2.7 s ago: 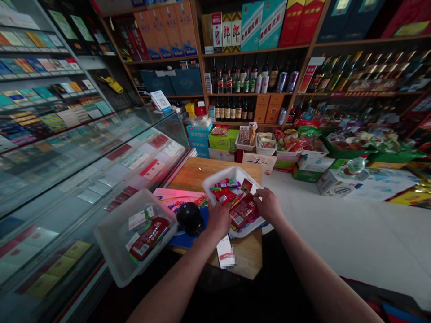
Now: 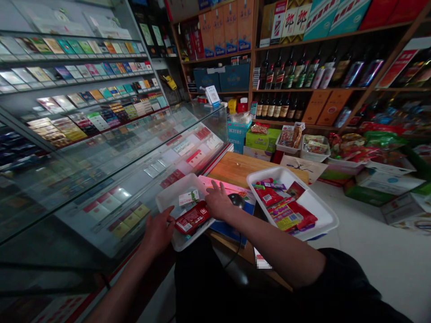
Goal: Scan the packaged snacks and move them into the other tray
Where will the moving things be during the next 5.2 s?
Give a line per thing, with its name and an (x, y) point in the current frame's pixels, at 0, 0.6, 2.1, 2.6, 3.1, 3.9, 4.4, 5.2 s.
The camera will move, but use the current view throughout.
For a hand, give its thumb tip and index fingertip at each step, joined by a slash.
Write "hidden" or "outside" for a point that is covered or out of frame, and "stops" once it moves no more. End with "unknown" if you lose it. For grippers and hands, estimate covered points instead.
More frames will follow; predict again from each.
green candy stick: (265, 186) (265, 186) (262, 181) (251, 179) (233, 182) (225, 188) (227, 188) (220, 188)
left hand: (172, 220)/(176, 208) (187, 214)/(187, 206) (253, 186)/(256, 181) (245, 182)/(248, 176) (227, 184)/(228, 183) (219, 191)/(219, 192) (219, 191)/(219, 193) (214, 191)/(215, 192)
right hand: (207, 206)/(205, 201) (227, 192)/(227, 188) (267, 183)/(266, 182) (261, 179)/(260, 180) (243, 183)/(239, 179) (235, 188)/(233, 189) (235, 188)/(234, 188) (229, 185)/(229, 186)

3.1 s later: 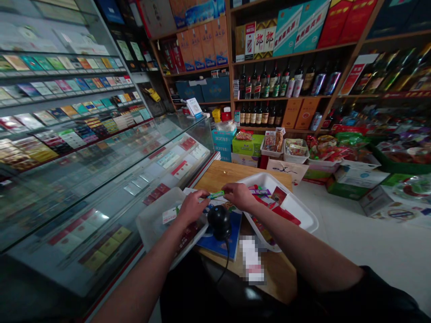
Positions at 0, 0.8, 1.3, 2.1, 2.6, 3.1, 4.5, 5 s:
green candy stick: (215, 195) (208, 202) (210, 202) (203, 202) (184, 234) hidden hidden hidden
left hand: (209, 198)/(211, 196) (201, 206)/(202, 206) (202, 205)/(203, 207) (197, 206)/(197, 207) (172, 239)/(176, 234) (183, 271)/(188, 260) unknown
right hand: (226, 195)/(222, 191) (218, 201)/(217, 202) (218, 200)/(218, 201) (212, 199)/(212, 199) (192, 222)/(191, 221) (213, 262)/(207, 257) (275, 303)/(267, 296) (274, 291)/(264, 281)

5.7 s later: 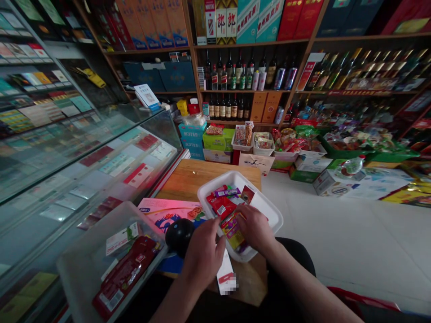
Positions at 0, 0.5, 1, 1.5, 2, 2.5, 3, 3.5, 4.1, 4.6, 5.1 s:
purple candy stick: (227, 192) (225, 192) (222, 192) (219, 192) (204, 199) (187, 202) (185, 205) (183, 208) (145, 230) (136, 244) (131, 245)
left hand: (222, 235)/(223, 219) (220, 195)/(219, 196) (219, 194)/(221, 193) (212, 194)/(216, 193) (187, 206)/(191, 203) (163, 214)/(169, 210) (161, 218)/(165, 209) (155, 222)/(163, 207) (106, 249)/(117, 230) (99, 262)/(109, 247) (166, 218)/(172, 210)
right hand: (238, 215)/(235, 212) (230, 196)/(229, 194) (232, 199)/(227, 191) (229, 191)/(228, 190) (221, 197)/(215, 197) (204, 195)/(197, 192) (199, 194)/(194, 191) (198, 196)/(192, 191) (155, 218)/(148, 214) (145, 229)/(138, 225) (192, 197)/(188, 194)

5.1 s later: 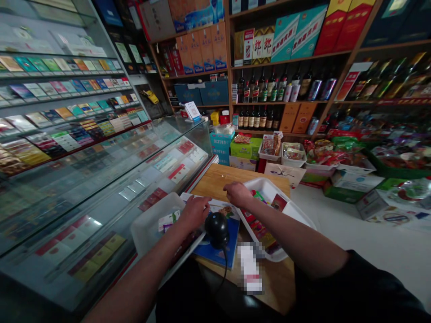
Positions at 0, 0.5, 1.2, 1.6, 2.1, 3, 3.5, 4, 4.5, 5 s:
red candy stick: (247, 196) (247, 196) (248, 194) (249, 188) (233, 187) (213, 206) (213, 206) (189, 219) (174, 241) (171, 232)
left hand: (209, 206)/(213, 201) (241, 201)/(245, 191) (248, 206)/(249, 192) (248, 204)/(248, 185) (240, 213)/(228, 186) (217, 231)/(203, 204) (218, 234)/(204, 206) (192, 252)/(171, 223) (171, 271)/(150, 247) (191, 266)/(177, 238)
right hand: (229, 193)/(224, 191) (257, 192)/(254, 189) (257, 196)/(253, 189) (258, 193)/(255, 181) (241, 200)/(241, 179) (216, 216)/(222, 197) (215, 214)/(220, 196) (188, 241)/(191, 209) (170, 270)/(172, 233) (193, 245)/(195, 218)

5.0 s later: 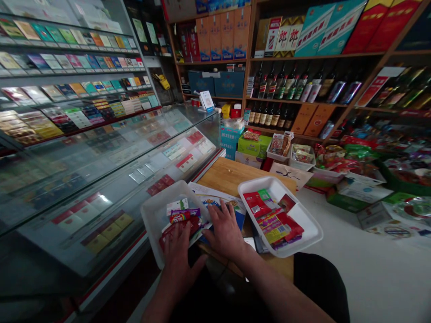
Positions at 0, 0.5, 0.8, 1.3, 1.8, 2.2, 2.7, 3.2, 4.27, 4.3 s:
bright red snack packet: (257, 205) (257, 205) (253, 203) (252, 200) (250, 186) (235, 186) (221, 185) (220, 189) (164, 205) (165, 205)
left hand: (201, 251)/(189, 224) (244, 234)/(239, 206) (257, 223)/(253, 200) (260, 214)/(255, 198) (252, 201)/(256, 182) (233, 188)/(232, 174) (215, 186)/(212, 173) (213, 191)/(214, 178) (154, 208)/(146, 194) (152, 209)/(144, 194)
right hand: (205, 232)/(207, 206) (251, 203)/(256, 193) (257, 198)/(261, 197) (259, 198)/(259, 195) (259, 184)/(261, 177) (245, 186)/(244, 179) (232, 185)/(229, 178) (230, 189)/(225, 184) (172, 205)/(172, 187) (169, 207)/(172, 186)

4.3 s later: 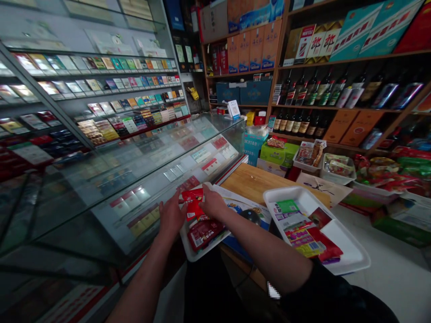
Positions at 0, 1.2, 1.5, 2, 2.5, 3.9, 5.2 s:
bright red snack packet: (193, 202) (187, 209) stops
small brown and white packet: (320, 218) (320, 218) (321, 215) (319, 217) (316, 215) (243, 193) (242, 201)
left hand: (186, 203)/(180, 189) (277, 219)/(279, 204) (304, 217)/(308, 203) (320, 210)/(321, 204) (321, 213)/(323, 205) (247, 226)/(239, 197) (243, 230)/(239, 201)
right hand: (201, 203)/(203, 185) (298, 210)/(298, 201) (328, 217)/(329, 212) (332, 223)/(330, 218) (330, 221)/(327, 216) (254, 210)/(252, 195) unknown

